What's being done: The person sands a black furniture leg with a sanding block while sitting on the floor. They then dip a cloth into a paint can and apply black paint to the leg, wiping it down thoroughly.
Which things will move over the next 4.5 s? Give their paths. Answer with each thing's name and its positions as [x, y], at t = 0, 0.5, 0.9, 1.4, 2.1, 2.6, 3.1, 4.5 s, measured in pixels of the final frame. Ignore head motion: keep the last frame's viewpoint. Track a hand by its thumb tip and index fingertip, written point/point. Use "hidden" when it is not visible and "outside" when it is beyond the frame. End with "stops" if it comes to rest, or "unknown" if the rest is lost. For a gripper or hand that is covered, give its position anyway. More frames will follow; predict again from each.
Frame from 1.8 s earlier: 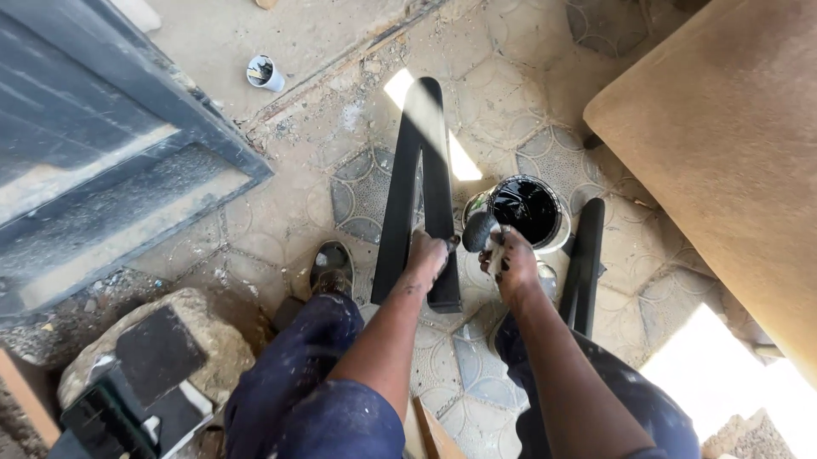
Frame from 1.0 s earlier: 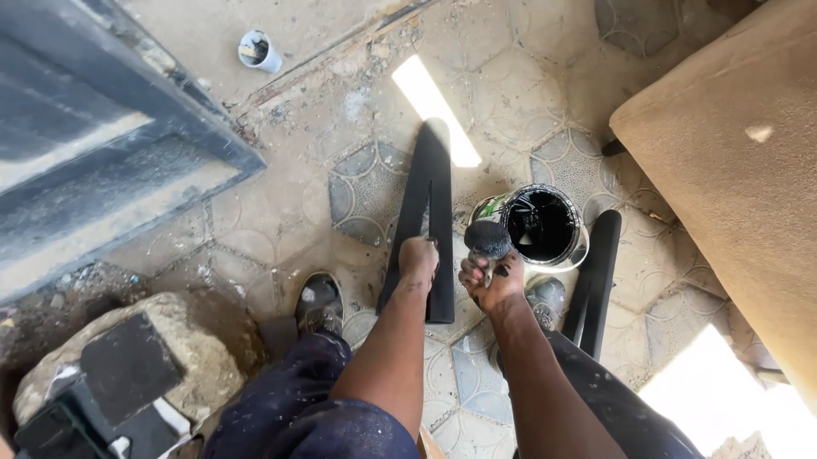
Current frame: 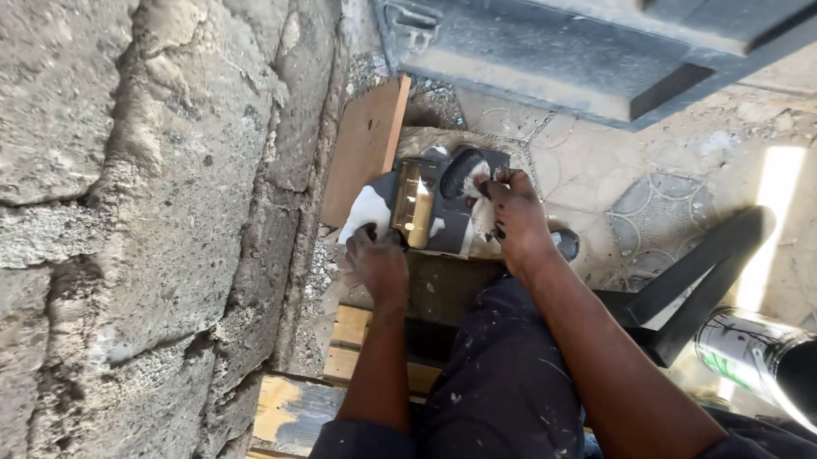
black V-shaped furniture leg: [683, 291] [683, 291] [683, 291] [683, 291] [683, 291] [683, 291] [691, 287] [755, 261]
paint-soaked cloth pad: [468, 182] [464, 186] [463, 187] [463, 186] [478, 184] [670, 246] [753, 340] outside
left hand: [389, 238]/[376, 229] [401, 235]/[375, 229] [410, 225]/[377, 226] [410, 225]/[382, 222] [400, 222]/[381, 219] [612, 187]/[603, 179] [650, 282]/[637, 274] [753, 291]/[727, 303]
right hand: [485, 174]/[493, 179] [481, 179]/[489, 181] [477, 180]/[486, 180] [476, 179]/[486, 179] [493, 180]/[500, 180] [685, 248]/[683, 243] [775, 343]/[764, 335] outside

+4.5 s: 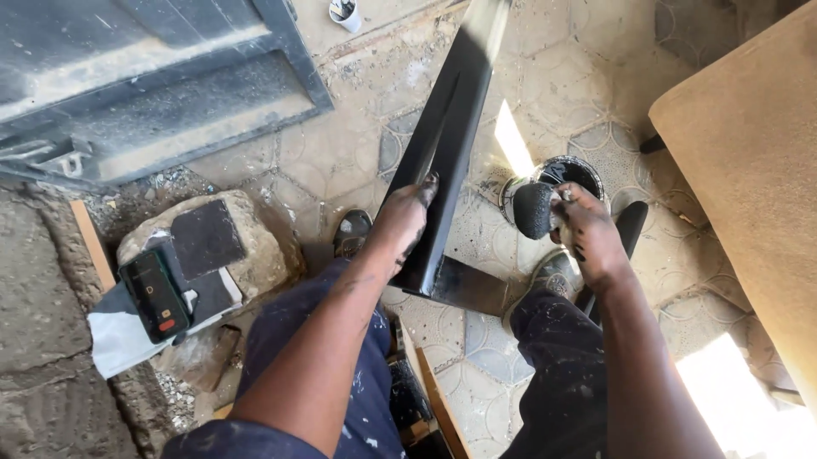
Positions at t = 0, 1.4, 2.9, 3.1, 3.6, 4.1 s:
black V-shaped furniture leg: [440, 153] [454, 165] [437, 165] [426, 151] [435, 151] [433, 160]
paint-soaked cloth pad: [537, 210] [508, 192] [484, 265] [484, 279] [508, 258] [494, 274]
left hand: [428, 188]/[437, 203] [468, 190]/[459, 205] [449, 183]/[449, 193] [436, 173]/[440, 185] [445, 169]/[451, 186] [466, 170]/[462, 195]
right hand: [555, 203]/[548, 196] [511, 202]/[516, 190] [482, 277]/[496, 265] [489, 288]/[505, 286] [529, 252]/[506, 247] [492, 307]/[500, 293]

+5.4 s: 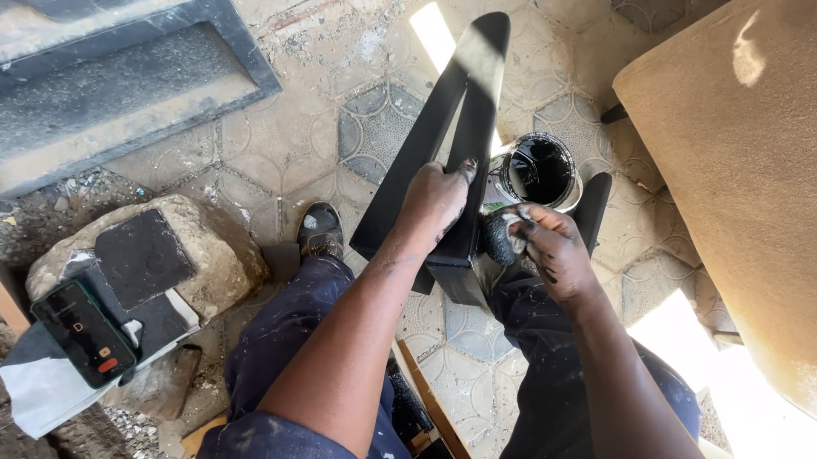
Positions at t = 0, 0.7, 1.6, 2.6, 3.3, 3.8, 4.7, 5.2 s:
black V-shaped furniture leg: [443, 156] [414, 139] [413, 142] [443, 151] [444, 162] [446, 162] [459, 159] [427, 148]
paint-soaked cloth pad: [506, 236] [505, 260] [510, 230] [569, 209] [545, 220] [537, 222] [531, 192] [495, 286]
left hand: [478, 168]/[455, 180] [446, 150]/[421, 159] [451, 156]/[425, 164] [488, 172]/[462, 184] [487, 183]/[463, 195] [488, 184]/[464, 195] [489, 199]/[469, 191] [462, 182]/[441, 177]
right hand: [513, 224]/[504, 215] [511, 266]/[505, 258] [529, 232]/[516, 229] [590, 181]/[575, 206] [564, 206]/[545, 205] [558, 195]/[546, 203] [531, 189]/[536, 186] [498, 288]/[490, 269]

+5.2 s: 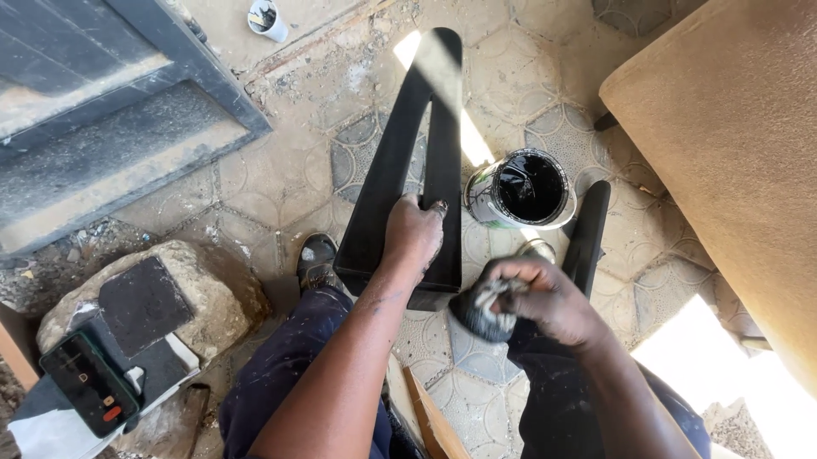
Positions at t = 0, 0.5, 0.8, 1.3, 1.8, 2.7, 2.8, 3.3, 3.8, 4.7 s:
black V-shaped furniture leg: [412, 176] [430, 185] [438, 191] [437, 188] [466, 201] [436, 204] [450, 208] [488, 226] [452, 195] [455, 219]
paint-soaked cloth pad: [488, 310] [516, 240] [516, 228] [479, 285] [526, 222] [485, 246] [501, 230] [549, 234] [504, 270] [501, 261]
left hand: [448, 208]/[430, 202] [464, 215]/[446, 209] [469, 220]/[449, 212] [464, 220]/[445, 210] [480, 237]/[467, 227] [449, 218]/[438, 219] [459, 228]/[448, 225] [491, 252]/[481, 248] [456, 220]/[455, 224] [456, 220]/[454, 245]
right hand: [491, 311]/[481, 293] [539, 247]/[521, 227] [535, 234]/[523, 220] [485, 288]/[475, 281] [531, 232]/[528, 217] [486, 256]/[491, 247] [502, 238]/[505, 231] [567, 224]/[559, 234] [513, 256]/[500, 257] [498, 258]/[492, 255]

